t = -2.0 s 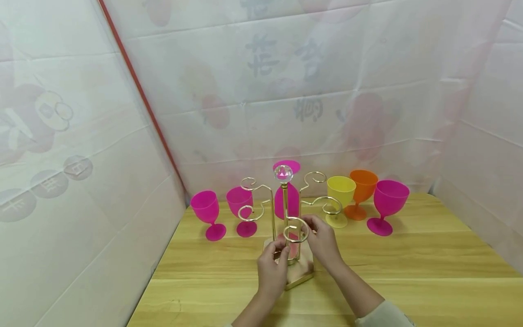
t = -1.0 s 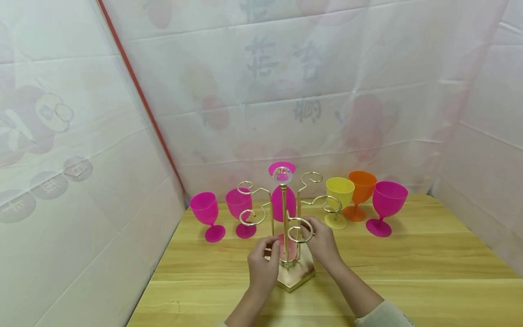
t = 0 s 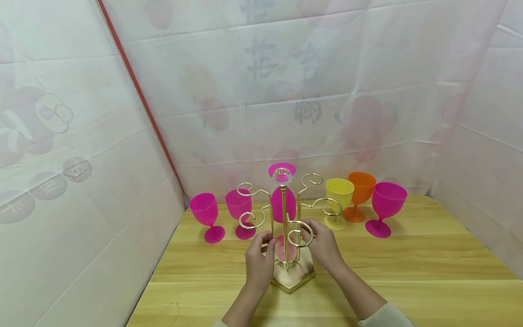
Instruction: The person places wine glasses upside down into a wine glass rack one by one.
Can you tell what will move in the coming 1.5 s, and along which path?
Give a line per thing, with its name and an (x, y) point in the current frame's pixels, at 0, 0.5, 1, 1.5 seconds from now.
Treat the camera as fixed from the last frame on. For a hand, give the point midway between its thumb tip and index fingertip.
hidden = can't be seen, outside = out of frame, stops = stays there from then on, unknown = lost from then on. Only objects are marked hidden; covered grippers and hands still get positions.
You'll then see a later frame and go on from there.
right hand: (303, 230) (322, 221) (340, 196) unknown

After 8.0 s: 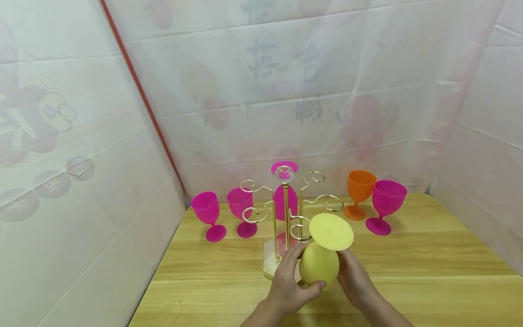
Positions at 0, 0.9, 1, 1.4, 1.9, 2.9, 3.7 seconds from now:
yellow plastic wine glass: hidden (321, 256) (322, 256) (324, 256) (324, 256) (329, 256) (343, 248)

